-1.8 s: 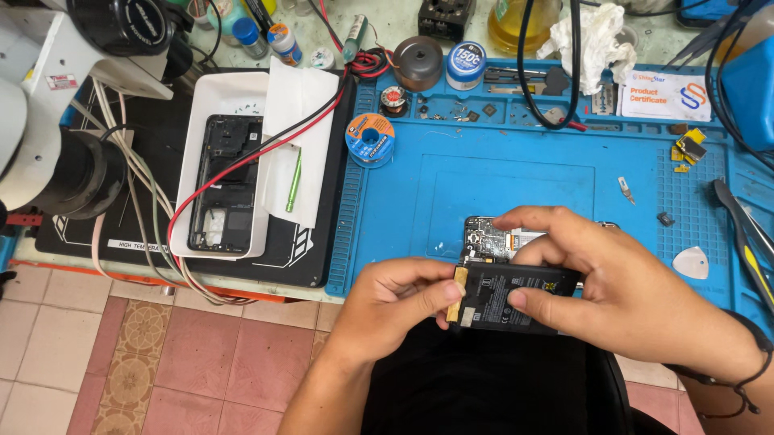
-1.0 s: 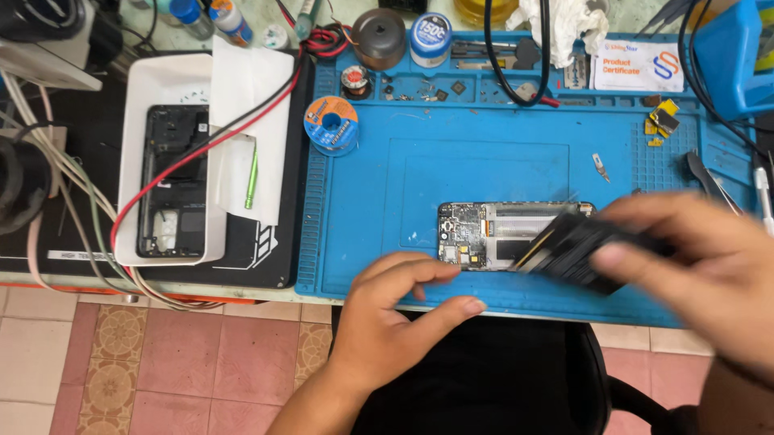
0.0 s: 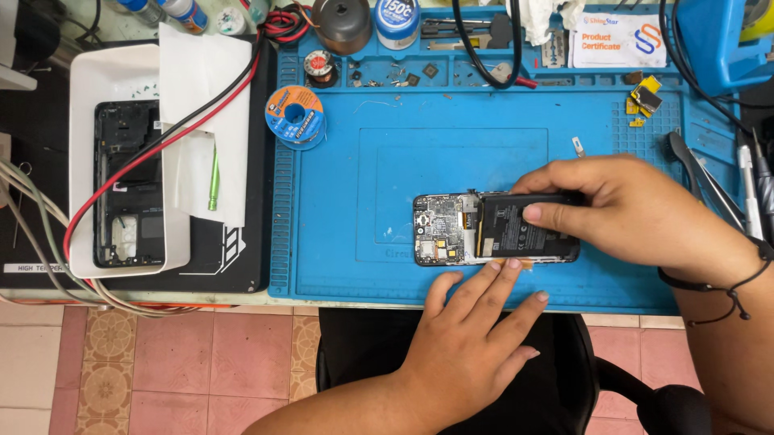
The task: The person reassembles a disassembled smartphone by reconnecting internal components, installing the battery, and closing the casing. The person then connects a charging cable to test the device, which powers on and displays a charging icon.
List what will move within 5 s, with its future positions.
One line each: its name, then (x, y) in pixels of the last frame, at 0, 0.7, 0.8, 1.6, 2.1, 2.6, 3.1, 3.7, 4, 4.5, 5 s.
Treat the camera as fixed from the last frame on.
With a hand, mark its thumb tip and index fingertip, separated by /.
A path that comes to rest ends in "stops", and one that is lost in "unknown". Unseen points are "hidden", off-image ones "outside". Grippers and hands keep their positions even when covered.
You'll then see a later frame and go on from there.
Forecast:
black phone battery: (527, 226) (516, 225) (517, 225) (511, 225) (509, 223) (503, 225) (507, 225) (511, 229) (514, 242) (466, 275) (486, 324)
black smartphone with open back: (496, 228) (496, 228) (496, 228) (496, 228) (496, 228) (496, 228) (496, 228) (493, 230) (496, 239) (455, 242) (498, 288)
left hand: (533, 356)/(542, 298) (528, 351)/(538, 296) (527, 350)/(537, 295) (527, 347)/(533, 291) (523, 341)/(528, 286) (528, 347)/(531, 296) (527, 320)/(499, 254) (527, 334)/(496, 281) (476, 307)/(429, 274) (473, 266)/(463, 227) (498, 322)/(495, 271)
right hand: (525, 213)/(513, 199) (515, 220)/(503, 196) (519, 219)/(506, 194) (515, 216)/(504, 193) (506, 245)/(500, 189) (510, 245)/(503, 197) (507, 247)/(501, 172) (526, 298)/(505, 197) (526, 287)/(523, 203) (526, 262)/(506, 238) (558, 295)/(527, 250)

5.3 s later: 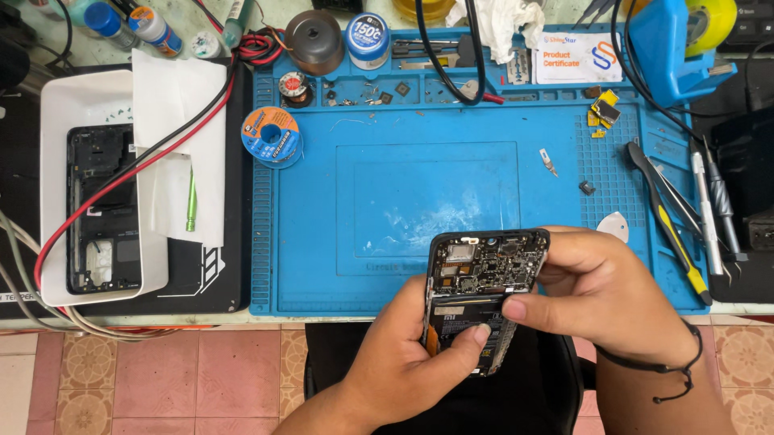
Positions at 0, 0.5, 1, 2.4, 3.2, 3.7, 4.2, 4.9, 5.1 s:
black phone battery: (469, 332) (465, 336) (464, 334) hidden hidden (498, 350) (496, 325) hidden hidden
black smartphone with open back: (481, 300) (474, 303) (473, 303) (515, 329) (537, 361) (507, 316) (490, 304) (510, 270) (514, 273)
left hand: (483, 338)/(476, 291) (478, 337)/(473, 281) (478, 338)/(471, 286) (500, 361)/(493, 320) (504, 378)/(507, 341) (496, 393)/(501, 297) (482, 350)/(486, 260) (525, 371)/(502, 256) (531, 371)/(509, 261)
right hand: (512, 313)/(489, 267) (508, 301)/(486, 264) (503, 300)/(486, 259) (535, 356)/(533, 321) (556, 381)/(545, 349) (542, 302)/(528, 274) (523, 299)/(528, 258) (537, 326)/(541, 272) (541, 319)/(548, 272)

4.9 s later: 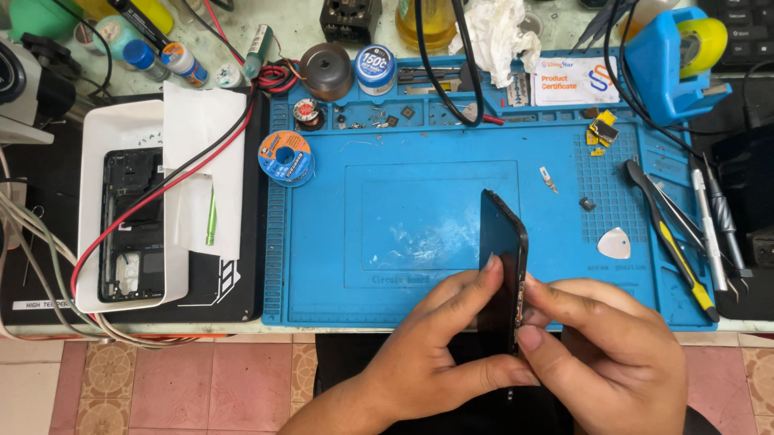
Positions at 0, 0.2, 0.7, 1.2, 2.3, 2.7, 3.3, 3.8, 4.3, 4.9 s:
black smartphone with open back: (503, 284) (507, 287) (508, 288) (507, 287) (501, 276) (514, 276) (520, 266) (517, 268) (524, 267) (530, 263)
left hand: (517, 384)/(492, 270) (523, 385)/(497, 275) (529, 383)/(502, 275) (533, 381)/(504, 277) (528, 371)/(500, 268) (540, 368)/(516, 268) (539, 368)/(512, 263) (535, 371)/(510, 263) (542, 370)/(517, 262) (544, 363)/(518, 260)
right hand: (530, 340)/(533, 286) (535, 334)/(541, 287) (535, 334)/(541, 289) (536, 334)/(543, 291) (532, 328)/(534, 286) (551, 322)/(559, 287) (562, 315)/(569, 278) (560, 315)/(569, 278) (565, 315)/(574, 286) (570, 311)/(582, 281)

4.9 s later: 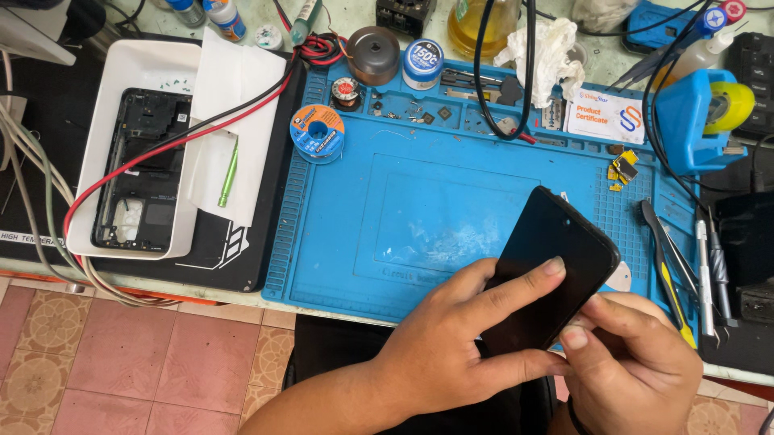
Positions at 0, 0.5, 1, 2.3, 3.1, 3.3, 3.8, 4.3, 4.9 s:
black smartphone with open back: (545, 279) (544, 252) (532, 248) (511, 240) (509, 242) (509, 242) (509, 241) (510, 241) (530, 237)
left hand: (554, 376)/(548, 274) (548, 334)/(531, 228) (495, 288)/(461, 202) (470, 269)/(471, 233) (472, 268)/(473, 231) (473, 268)/(474, 230) (472, 269)/(474, 231) (473, 274)/(474, 235) (482, 290)/(477, 247)
right hand: (570, 331)/(587, 304) (552, 323)/(583, 266) (546, 269)/(562, 206) (520, 271)/(533, 236) (520, 272)/(532, 237) (520, 272)/(532, 237) (521, 272)/(532, 236) (522, 272)/(533, 236) (524, 293)/(545, 237)

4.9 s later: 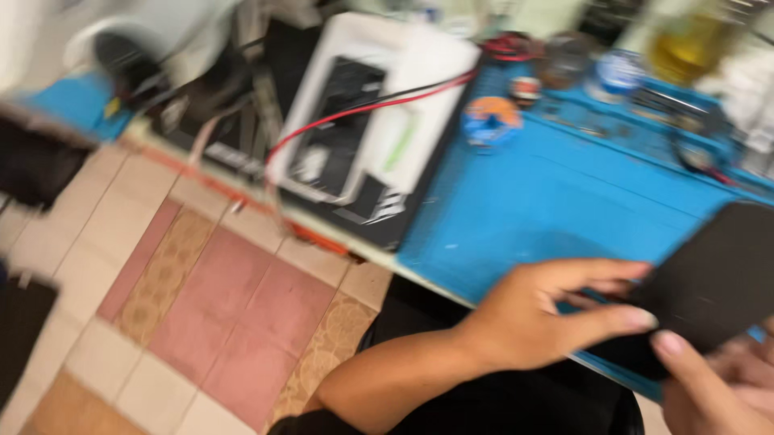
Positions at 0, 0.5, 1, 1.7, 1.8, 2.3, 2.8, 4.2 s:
black smartphone with open back: (701, 288) (635, 296) (596, 284) (535, 265) (537, 266) (547, 258) (535, 272) (544, 269)
light grey charging cable: hidden (280, 218) (282, 236) (221, 281) (239, 281) (270, 267) (276, 261) (302, 243)
left hand: (629, 324)/(630, 278) (328, 272)/(327, 272) (305, 262)/(298, 266) (358, 311)/(339, 296) (376, 305)/(354, 290) (409, 284)/(387, 269) (412, 277)/(384, 265) (412, 290)/(412, 268)
right hand: (665, 348)/(712, 295) (633, 292)/(646, 251) unknown

